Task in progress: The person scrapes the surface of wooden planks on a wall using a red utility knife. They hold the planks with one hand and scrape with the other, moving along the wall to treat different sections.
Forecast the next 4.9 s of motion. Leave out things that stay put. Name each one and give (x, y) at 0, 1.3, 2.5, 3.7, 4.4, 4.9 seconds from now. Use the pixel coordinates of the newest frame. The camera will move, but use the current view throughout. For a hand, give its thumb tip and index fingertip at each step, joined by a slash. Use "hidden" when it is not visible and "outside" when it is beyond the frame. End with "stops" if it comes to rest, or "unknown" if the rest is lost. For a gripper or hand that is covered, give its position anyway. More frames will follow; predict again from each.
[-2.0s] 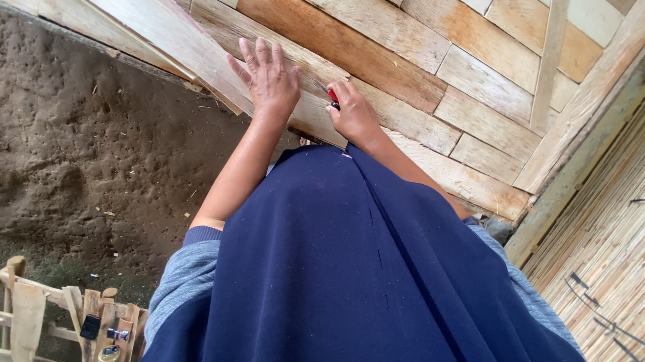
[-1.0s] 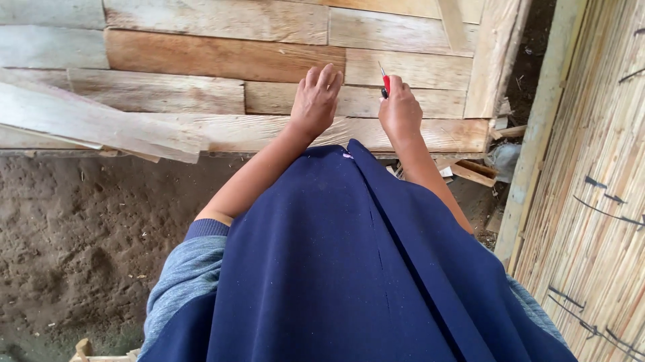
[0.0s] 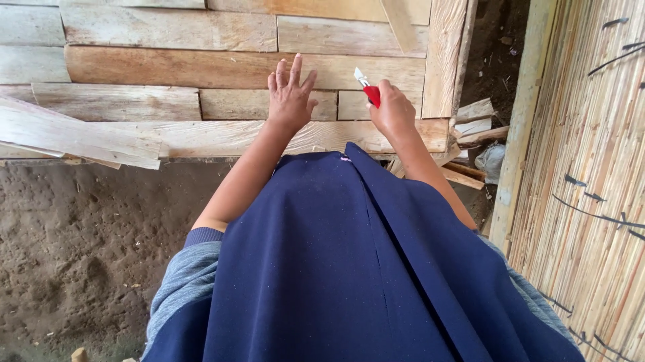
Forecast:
red utility knife: (371, 94) (406, 20) (256, 99) (72, 153) (113, 132) (195, 104)
bundle of long pale veneer strips: (55, 136) (55, 136) (55, 136) (13, 129) outside (65, 54)
narrow tan veneer strip: (398, 20) outside outside stops
left hand: (315, 102)/(315, 72) (355, 51)/(358, 23) (226, 112)/(220, 95) (17, 141)/(14, 152) outside (121, 80)/(120, 70)
right hand: (368, 105)/(380, 97) (399, 28)/(418, 10) (252, 103)/(252, 93) (63, 174)/(62, 136) (118, 158)/(86, 98) (178, 131)/(177, 48)

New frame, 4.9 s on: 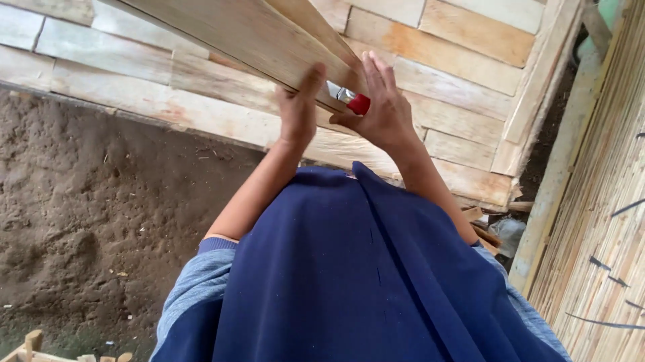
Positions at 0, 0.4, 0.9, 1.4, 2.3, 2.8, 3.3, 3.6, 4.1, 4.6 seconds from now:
red utility knife: (358, 104) (427, 99) (406, 110) (209, 140) outside outside outside outside outside outside
bundle of long pale veneer strips: (257, 35) (359, 38) (320, 65) (71, 121) outside outside outside outside outside outside
left hand: (321, 67)/(316, 60) (391, 48)/(363, 53) (350, 89)/(362, 59) (103, 132)/(100, 97) outside outside outside outside outside outside
right hand: (330, 122)/(367, 55) (406, 112)/(436, 56) (388, 127)/(406, 74) (198, 159)/(193, 106) outside outside outside outside outside outside

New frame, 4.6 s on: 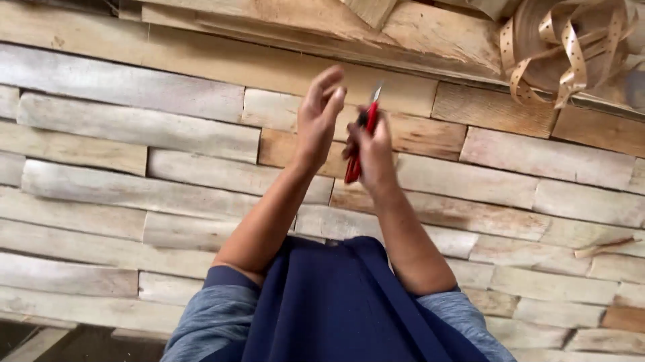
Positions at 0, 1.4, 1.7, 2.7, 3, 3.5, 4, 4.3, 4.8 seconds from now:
red utility knife: (368, 123) (270, 330) (188, 302) (63, 270) (35, 267) (29, 266) (43, 256) (52, 232) (48, 216)
left hand: (341, 90)/(341, 71) (227, 310)/(201, 293) (150, 286)/(96, 285) (58, 276)/outside (47, 280)/outside (42, 280)/outside (16, 261)/outside outside outside
right hand: (350, 124)/(358, 111) (265, 340)/(267, 324) (190, 313)/(186, 296) (68, 291)/(60, 264) (44, 296)/(30, 259) (35, 293)/(27, 265) (40, 265)/(47, 251) (50, 246)/(59, 228) (47, 230)/(51, 211)

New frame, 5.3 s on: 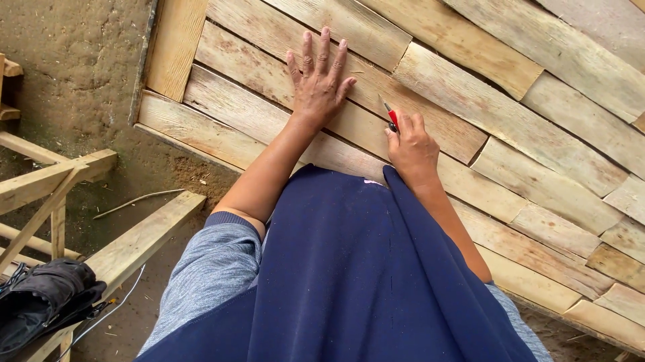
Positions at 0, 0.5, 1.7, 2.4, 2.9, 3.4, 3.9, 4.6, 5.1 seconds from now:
red utility knife: (393, 119) (392, 119) (417, 81) (396, 22) outside outside outside stops
left hand: (356, 78)/(345, 40) (357, 77)/(343, 40) (366, 36)/outside (364, 25)/outside (346, 22)/outside (355, 29)/outside outside outside outside
right hand: (388, 131)/(398, 111) (387, 133)/(396, 114) (408, 95)/(424, 73) (389, 42)/(406, 10) (348, 4)/outside (356, 1)/outside outside stops

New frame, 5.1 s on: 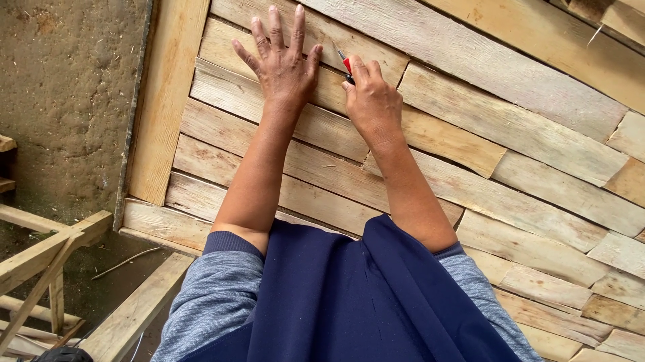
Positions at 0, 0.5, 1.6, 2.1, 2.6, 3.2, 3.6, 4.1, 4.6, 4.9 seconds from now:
red utility knife: (348, 66) (364, 62) (445, 80) (359, 105) (316, 102) (303, 104) (305, 103) (301, 104) (329, 124) (322, 136)
left hand: (320, 45)/(299, 9) (327, 40)/outside (337, 37)/outside (305, 87)/(274, 59) (295, 87)/(267, 62) (274, 102)/(248, 66) (273, 103)/(249, 66) (276, 102)/(254, 63) (276, 110)/(249, 79) (290, 124)/(256, 104)
right hand: (344, 85)/(354, 55) (357, 80)/(374, 51) (433, 91)/(449, 75) (357, 124)/(366, 92) (323, 123)/(320, 94) (313, 122)/(305, 96) (311, 117)/(304, 94) (315, 123)/(303, 99) (334, 143)/(330, 118) (328, 153)/(325, 128)

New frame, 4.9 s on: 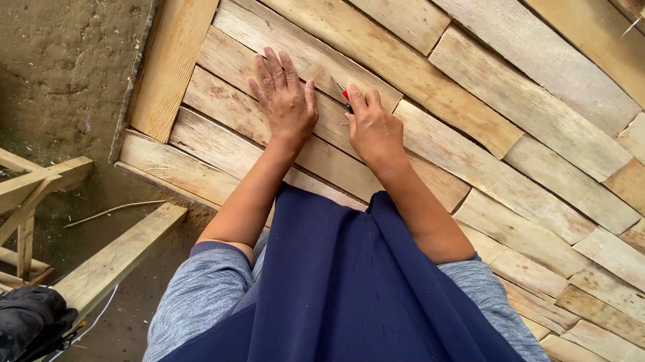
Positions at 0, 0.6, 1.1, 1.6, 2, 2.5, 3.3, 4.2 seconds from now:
red utility knife: (346, 97) (347, 98) (423, 138) (419, 145) (418, 145) (417, 146) (466, 144) (482, 141)
left hand: (312, 81)/(282, 52) (311, 79)/(282, 50) (378, 114)/(378, 81) (388, 119)/(394, 88) (388, 119)/(394, 103) (388, 127)/(384, 127) (428, 127)/(426, 88) (421, 111)/(418, 73)
right hand: (349, 116)/(350, 88) (349, 117)/(351, 87) (414, 153)/(428, 128) (406, 156)/(431, 132) (406, 154)/(432, 133) (406, 154)/(430, 133) (452, 157)/(479, 135) (467, 153)/(498, 133)

